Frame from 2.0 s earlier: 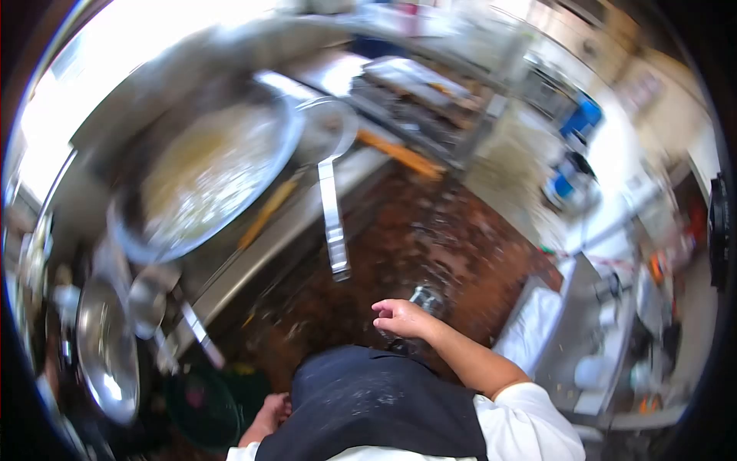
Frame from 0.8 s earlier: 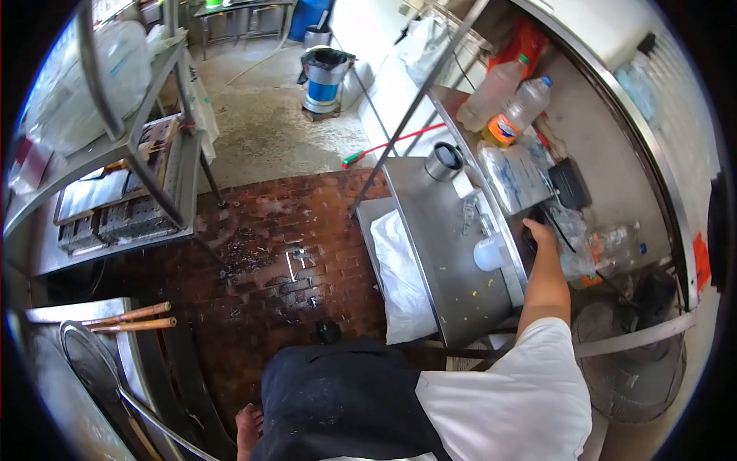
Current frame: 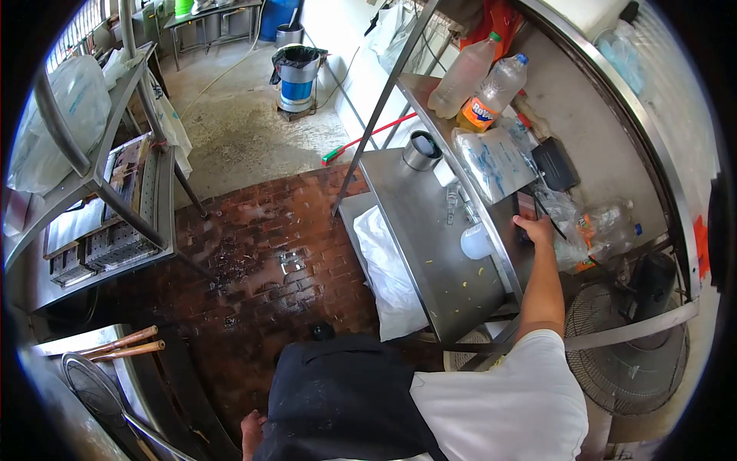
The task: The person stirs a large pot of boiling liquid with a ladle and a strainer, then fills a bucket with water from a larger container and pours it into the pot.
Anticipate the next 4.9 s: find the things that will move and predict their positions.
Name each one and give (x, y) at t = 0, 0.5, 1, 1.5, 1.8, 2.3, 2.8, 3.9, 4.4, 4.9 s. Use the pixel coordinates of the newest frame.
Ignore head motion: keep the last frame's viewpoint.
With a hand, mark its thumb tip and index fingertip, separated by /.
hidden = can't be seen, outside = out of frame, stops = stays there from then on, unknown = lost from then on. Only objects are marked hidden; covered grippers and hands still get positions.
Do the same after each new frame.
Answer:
black smartphone: (525, 216) (526, 216) (448, 164) hidden hidden hidden hidden hidden hidden hidden
left hand: (252, 397)/(255, 399) (253, 401)/(255, 402) (252, 412)/(257, 417) outside outside outside outside outside outside outside
right hand: (517, 219)/(544, 218) (516, 220)/(545, 217) (439, 162)/(447, 147) (249, 305)/(238, 291) (253, 448)/(238, 439) outside outside outside unknown

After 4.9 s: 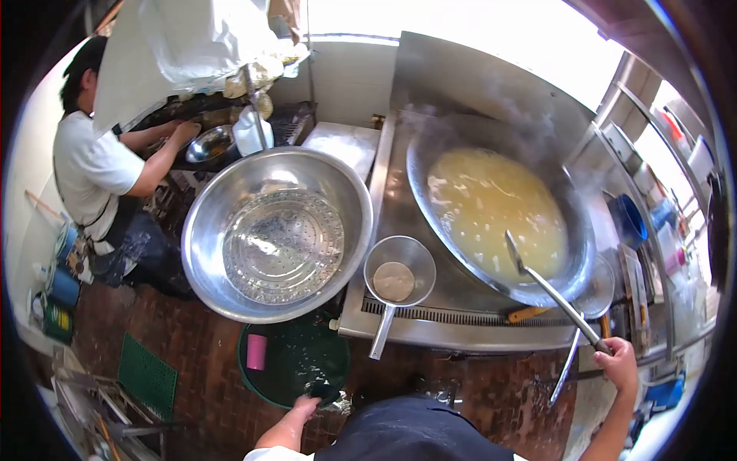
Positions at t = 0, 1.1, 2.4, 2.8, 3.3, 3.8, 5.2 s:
long metal spatula: (553, 294) (516, 202) (514, 204) (583, 244) (562, 250) (533, 197) (528, 205)
left hand: (321, 399)/(319, 403) (346, 429)/(346, 435) (359, 417)/(361, 417) (348, 398)/(345, 400) (346, 402)/(342, 403) (372, 400)/(369, 403) (354, 410)/(353, 413)
right hand: (598, 355)/(601, 348) (551, 218)/(548, 214) (533, 214)/(530, 212) (631, 251)/(626, 240) (578, 254)/(575, 252) (540, 209)/(539, 209) (541, 209)/(539, 208)

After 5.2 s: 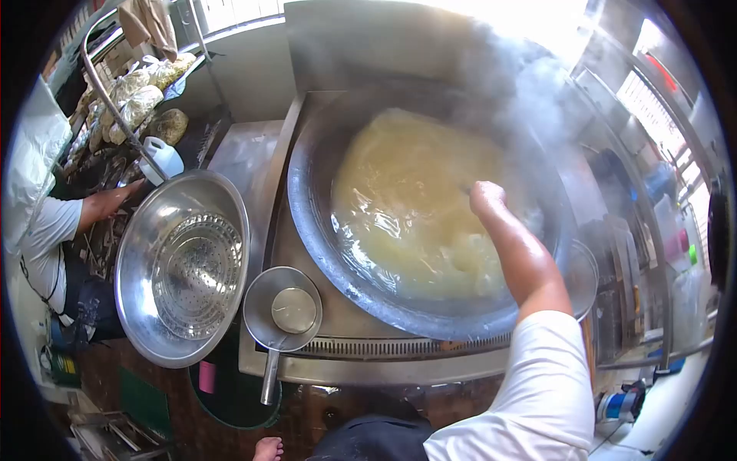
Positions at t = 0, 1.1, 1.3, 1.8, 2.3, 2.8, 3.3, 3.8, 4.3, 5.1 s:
long metal spatula: (468, 190) (487, 324) (468, 258) (453, 175) (490, 263) (463, 296) (437, 168) (466, 217) (441, 313) (436, 192)
left hand: (280, 437)/(282, 439) (268, 413)/(269, 416) (263, 425)/(265, 428) (285, 432)/(289, 432) (268, 435)/(270, 437) (271, 416)/(273, 420) (280, 435)/(282, 437) (275, 425)/(276, 427) (271, 415)/(272, 418) (290, 433)/(293, 433)
right hand: (479, 199)/(479, 198) (552, 334)/(545, 310) (500, 262)/(496, 253) (462, 187)/(463, 185) (568, 285)/(567, 259) (517, 303)/(508, 288) (452, 179)/(452, 176) (521, 247)/(519, 228) (524, 319)/(518, 298) (451, 210)/(449, 206)

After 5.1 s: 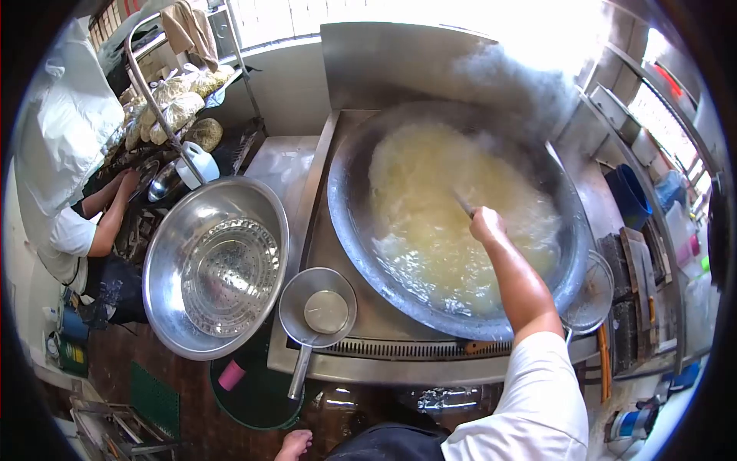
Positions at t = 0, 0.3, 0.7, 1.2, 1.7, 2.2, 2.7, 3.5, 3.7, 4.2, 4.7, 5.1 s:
long metal spatula: (463, 203) (478, 223) (450, 272) (447, 194) (495, 248) (612, 372) (636, 376) (594, 348) (594, 346) stops
metal-handled wire strainer: (578, 317) (578, 317) (578, 317) (578, 317) (578, 317) (578, 317) (578, 317) (578, 317) (578, 317) (578, 317) (600, 330) (634, 335)
wooden-handled mesh skimmer: (484, 347) (484, 347) (484, 347) (484, 347) (484, 347) (484, 347) (484, 347) (559, 333) (571, 341) (564, 345) (583, 339) (586, 332)
left hand: (309, 434)/(312, 434) (300, 437)/(301, 439) (291, 434)/(292, 435) (299, 447)/(302, 448) (320, 431)/(321, 431) (415, 424)/(413, 415) (479, 358)/(467, 349) (509, 377)/(495, 365) (525, 392)/(511, 382) (531, 409)/(518, 403) (555, 426)/(544, 422) (578, 414)/(568, 418)
right hand: (477, 219)/(474, 216) (520, 272)/(519, 255) (510, 324)/(506, 303) (461, 203)/(458, 200) (533, 307)/(533, 292) outside/(624, 453) unknown

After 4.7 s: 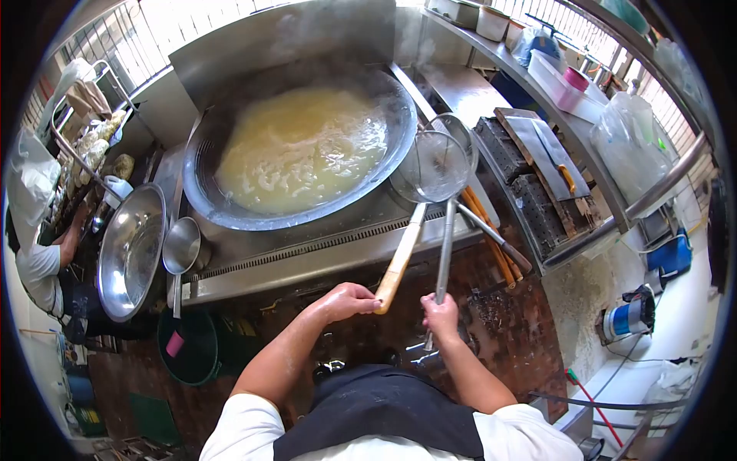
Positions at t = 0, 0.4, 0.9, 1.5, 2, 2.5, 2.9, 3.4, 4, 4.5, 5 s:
metal-handled wire strainer: (451, 198) (515, 194) (525, 191) (541, 124) (430, 75) (347, 123) (328, 136) (331, 149) (304, 148) (389, 88) (316, 141)
wooden-handled mesh skimmer: (419, 210) (440, 207) stops
steel water dipper with handle: (182, 249) (182, 249) (182, 249) (182, 249) (182, 250) (150, 293) (170, 351) (183, 343) (154, 312) (160, 281) (161, 280)
left hand: (381, 306)/(377, 306) (429, 293)/(424, 301) (432, 279)/(428, 282) (280, 339)/(279, 334) (178, 291)/(184, 296) (157, 350)/(161, 344) (183, 379)/(183, 381) (194, 370)/(193, 371) (158, 362)/(158, 358) (162, 322)/(166, 319) (140, 320)/(161, 319)
right hand: (424, 296)/(430, 298) (491, 309)/(495, 310) (503, 310)/(507, 311) (491, 266)/(496, 267) (310, 288)/(317, 284) (281, 292)/(288, 288) (269, 289)/(276, 284) (257, 313)/(267, 308) (241, 268)/(246, 268) (362, 143)/(370, 142) (309, 175)/(316, 175)

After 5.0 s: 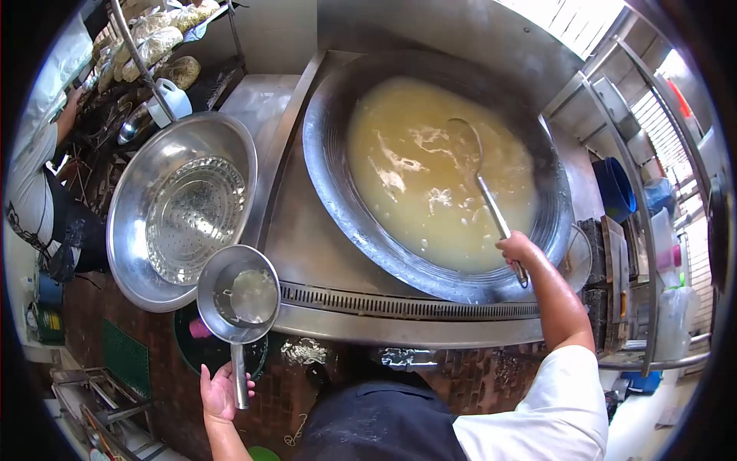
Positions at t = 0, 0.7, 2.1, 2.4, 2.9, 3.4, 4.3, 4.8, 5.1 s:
metal-handled wire strainer: (478, 179) (427, 218) (430, 167) (431, 187) (567, 177) (474, 141) (485, 197) (531, 202) (466, 205)
left hand: (203, 364)/(239, 362) (222, 373)/(240, 378) (267, 407)/(266, 409) (256, 393)/(257, 396) (261, 388)/(263, 388) (272, 413)/(274, 416) (261, 389)/(261, 390) (260, 414)/(260, 416) (267, 415)/(268, 417)
right hand: (498, 246)/(502, 248) (465, 320)/(451, 315) (453, 236)/(455, 240) (466, 270)/(454, 268) (558, 246)/(560, 244) (489, 203)/(487, 208) (506, 290)/(495, 285) (537, 266)/(534, 268) (483, 279)/(487, 278)

